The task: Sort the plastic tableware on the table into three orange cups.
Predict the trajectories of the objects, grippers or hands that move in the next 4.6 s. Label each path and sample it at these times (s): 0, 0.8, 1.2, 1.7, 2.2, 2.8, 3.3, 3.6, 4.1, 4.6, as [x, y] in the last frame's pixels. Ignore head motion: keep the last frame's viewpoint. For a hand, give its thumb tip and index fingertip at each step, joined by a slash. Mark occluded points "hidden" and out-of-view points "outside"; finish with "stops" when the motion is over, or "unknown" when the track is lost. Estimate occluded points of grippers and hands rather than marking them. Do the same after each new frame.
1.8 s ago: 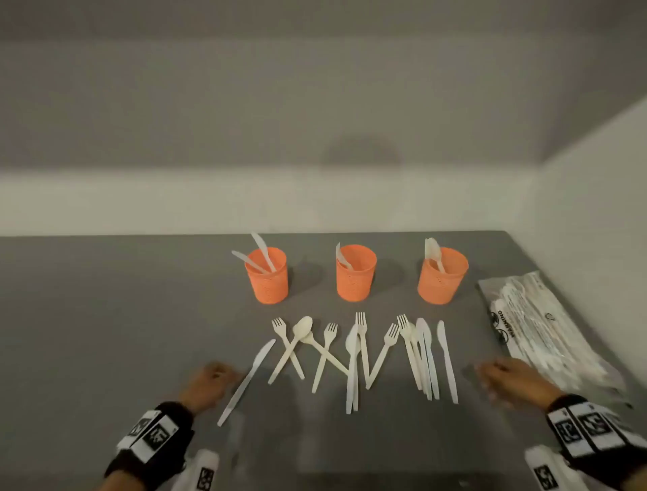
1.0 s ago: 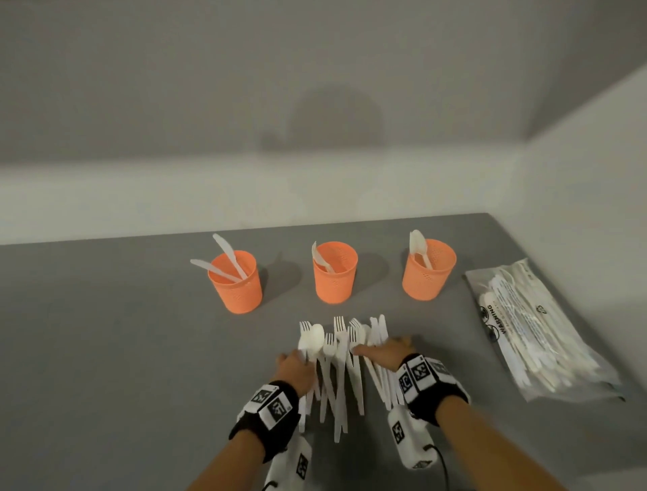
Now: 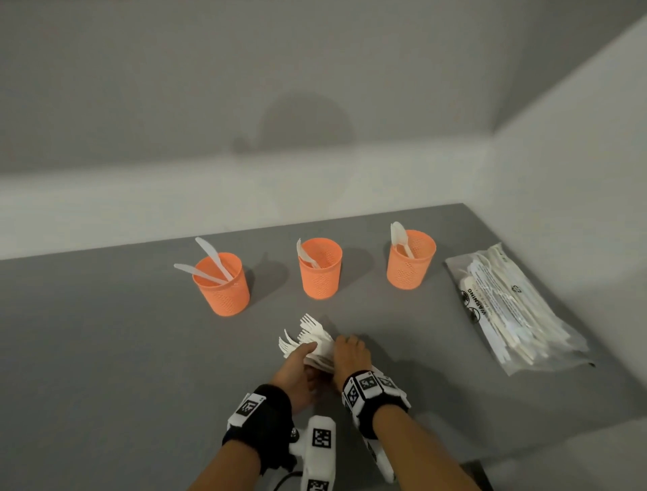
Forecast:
bunch of white plastic cutlery: [311, 346] [312, 317] [323, 288] [340, 272] [353, 267] [344, 250] [325, 254] [335, 257] [325, 272] [327, 278]
left hand: [316, 349]/[320, 373] [299, 340]/[316, 353] [296, 345]/[326, 363] [323, 293]/[346, 293] [343, 301]/[359, 296] [336, 276]/[348, 280] [342, 286]/[343, 282] [348, 302]/[342, 298] [305, 238]/[303, 254] [283, 236]/[284, 243]
right hand: [343, 368]/[342, 345] [327, 341]/[329, 330] [303, 302]/[305, 298] [316, 283]/[325, 267] [327, 273]/[336, 262] [312, 263]/[313, 264] [297, 270]/[307, 254] [309, 271]/[307, 269] [300, 285]/[297, 282] [309, 286]/[297, 280]

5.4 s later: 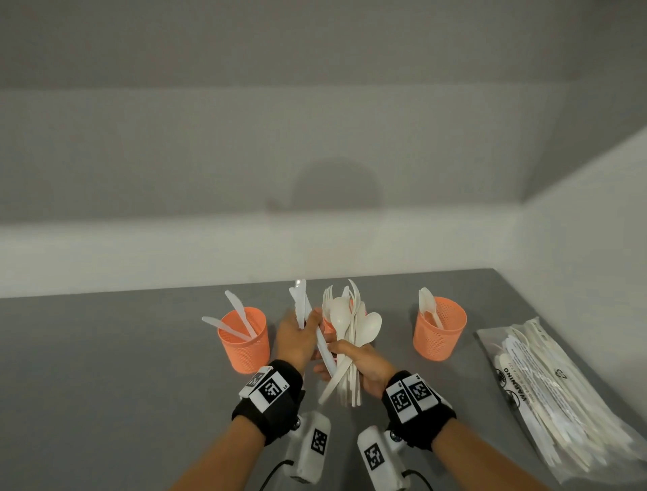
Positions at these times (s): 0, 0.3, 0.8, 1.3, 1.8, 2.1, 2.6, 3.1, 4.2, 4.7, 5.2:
bunch of white plastic cutlery: [349, 342] [355, 342] [328, 342] [324, 328] [336, 337] [336, 337] [340, 338] [344, 329] [353, 312] [345, 318] [331, 325]
bunch of white plastic knives: [309, 324] [282, 326] [300, 378] [304, 328] [278, 319] [289, 294] [284, 283] [278, 323] [234, 291] [229, 318] [229, 318]
left hand: [316, 306]/[319, 319] [285, 295]/[287, 305] [343, 335]/[351, 344] [340, 315]/[327, 301] [302, 287]/[302, 298] [318, 289]/[306, 283] [294, 273]/[296, 280] [289, 297]/[295, 310] [248, 270]/[247, 288] [254, 273]/[257, 273] [310, 308]/[318, 324]
right hand: [324, 348]/[316, 342] [333, 347]/[333, 342] [307, 369]/[314, 376] [314, 348]/[304, 318] [313, 335]/[316, 336] [313, 334]/[313, 336] [320, 329]/[320, 340] [324, 325]/[320, 327] [330, 313]/[341, 322] [326, 315]/[332, 325] [317, 318]/[309, 327]

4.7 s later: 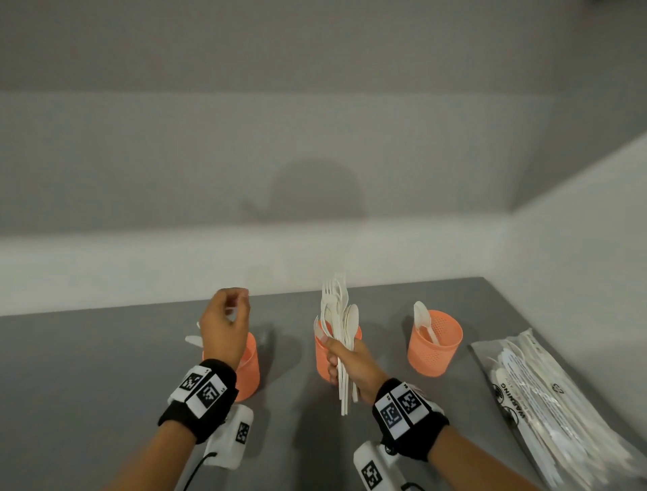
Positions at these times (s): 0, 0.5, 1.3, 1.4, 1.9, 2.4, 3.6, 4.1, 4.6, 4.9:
bunch of white plastic cutlery: [341, 339] [327, 346] [334, 352] [340, 353] [360, 348] [376, 348] [353, 370] [362, 358] [348, 385] [357, 393]
bunch of white plastic forks: hidden hidden [303, 330] [303, 342] [310, 337] [324, 336] [301, 337] [291, 341] [293, 366] [323, 362]
left hand: [243, 294]/[246, 293] [304, 329]/[312, 347] [319, 320]/[311, 316] [316, 323]/[319, 327] [322, 309]/[325, 321] [328, 310]/[346, 321] [330, 312]/[328, 318] [313, 316]/[312, 327] [328, 338]/[302, 368] [368, 371]/[358, 379]
right hand: [321, 336]/[327, 347] [312, 341]/[303, 352] [315, 353]/[311, 360] [319, 351]/[315, 360] [346, 355]/[342, 359] [364, 339]/[362, 365] [338, 359]/[334, 375] [349, 345]/[335, 354] [325, 367]/[311, 391] [318, 397]/[322, 415]

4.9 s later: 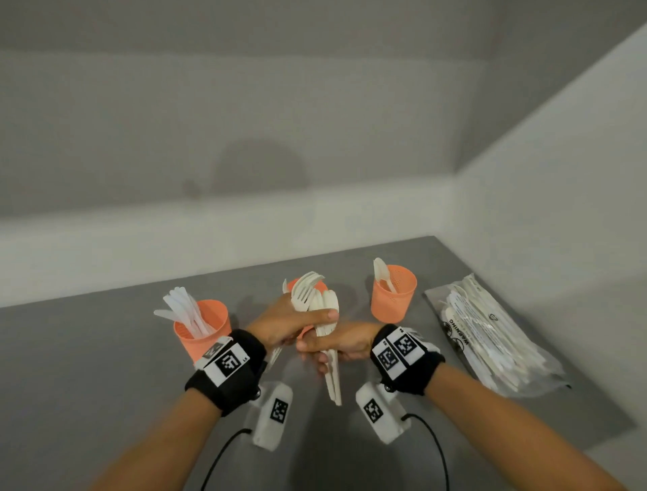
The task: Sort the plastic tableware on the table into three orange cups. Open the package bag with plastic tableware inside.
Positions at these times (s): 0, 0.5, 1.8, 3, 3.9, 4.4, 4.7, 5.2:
bunch of white plastic cutlery: [329, 339] [364, 283] [379, 276] [379, 276] [379, 276] [379, 276] [379, 276] hidden
bunch of white plastic forks: [295, 309] [343, 265] hidden [303, 294] stops
left hand: [336, 313]/[328, 320] [375, 263]/[369, 258] [320, 264]/[316, 251] unknown
right hand: [293, 342]/[298, 356] [354, 278]/[340, 269] [391, 253]/[387, 243] unknown

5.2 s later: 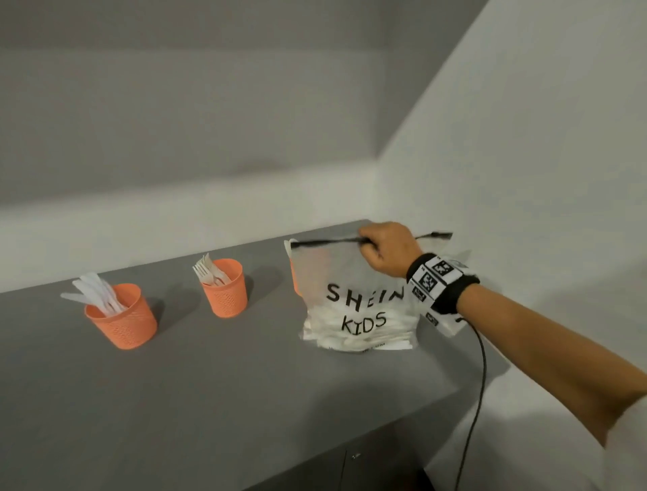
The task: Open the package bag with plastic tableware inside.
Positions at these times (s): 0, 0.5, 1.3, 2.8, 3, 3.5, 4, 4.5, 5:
clear zip bag of plastic tableware: hidden hidden [362, 300] [364, 297] [365, 298] [368, 298] [365, 301] [362, 301] [355, 318]

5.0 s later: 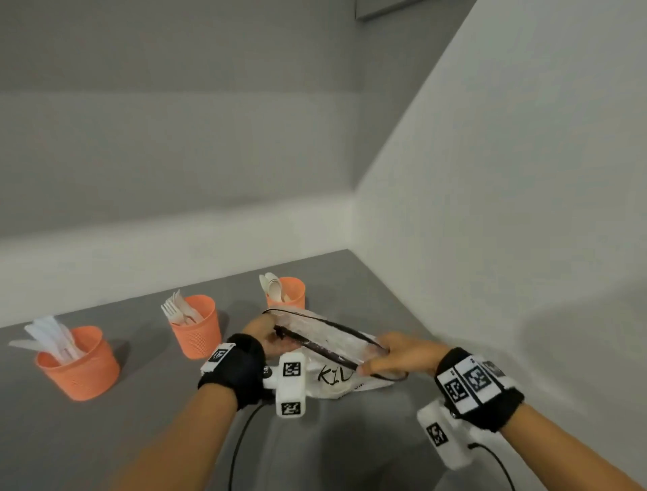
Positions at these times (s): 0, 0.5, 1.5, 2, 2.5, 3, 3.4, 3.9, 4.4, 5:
clear zip bag of plastic tableware: [332, 356] [340, 372] [319, 380] [325, 374] [318, 379] [316, 384] [312, 384] [308, 381] [300, 386] [302, 395]
left hand: [291, 315]/[299, 314] [317, 379]/[309, 392] [260, 341]/[282, 361] [306, 369]/[286, 377] [262, 340]/[281, 366] [273, 346]/[269, 364] [250, 353]/[260, 343] [272, 410]/[275, 393] [257, 409]/[254, 391] [268, 424]/[256, 419]
right hand: [357, 368]/[362, 369] [377, 301]/[371, 306] [356, 338]/[353, 352] [369, 338]/[366, 337] [352, 328]/[338, 349] [348, 342]/[355, 367] [357, 343]/[348, 335] [336, 393]/[337, 393] [339, 399]/[336, 384] [329, 424]/[342, 413]

